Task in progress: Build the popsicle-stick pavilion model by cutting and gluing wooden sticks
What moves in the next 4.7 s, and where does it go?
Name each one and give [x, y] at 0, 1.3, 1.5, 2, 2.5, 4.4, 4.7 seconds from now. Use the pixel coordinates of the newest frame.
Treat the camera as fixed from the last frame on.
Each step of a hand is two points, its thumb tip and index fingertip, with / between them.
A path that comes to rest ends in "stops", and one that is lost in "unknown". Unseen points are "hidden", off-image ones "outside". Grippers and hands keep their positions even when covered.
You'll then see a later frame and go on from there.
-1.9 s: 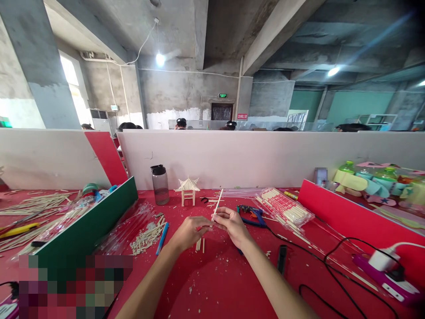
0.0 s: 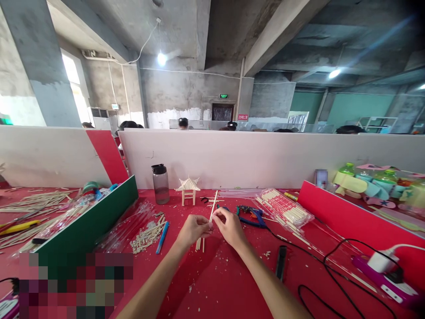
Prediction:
long wooden stick: [213, 207] [214, 207] [214, 207] [214, 207] [213, 207] [190, 193] [190, 191]
left hand: [217, 224]/[213, 229] [216, 221]/[215, 227] [216, 221]/[215, 225] [218, 225]/[215, 228] [218, 226]/[214, 228] [194, 207]/[192, 209] [194, 207]/[192, 209]
right hand: [213, 216]/[213, 219] [212, 218]/[211, 222] [212, 218]/[211, 221] [212, 217]/[211, 222] [212, 217]/[210, 221] [176, 235]/[170, 234] [162, 243]/[158, 239]

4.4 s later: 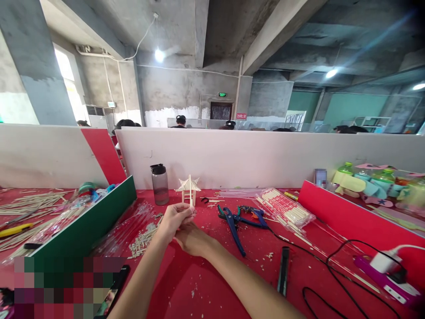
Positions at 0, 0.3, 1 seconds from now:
long wooden stick: [191, 193] [191, 191] [199, 200]
left hand: [195, 208]/[193, 210] [195, 208]/[193, 209] [203, 217]/[198, 219]
right hand: [177, 237]/[170, 236] [163, 245]/[157, 240] [225, 232]/[235, 212]

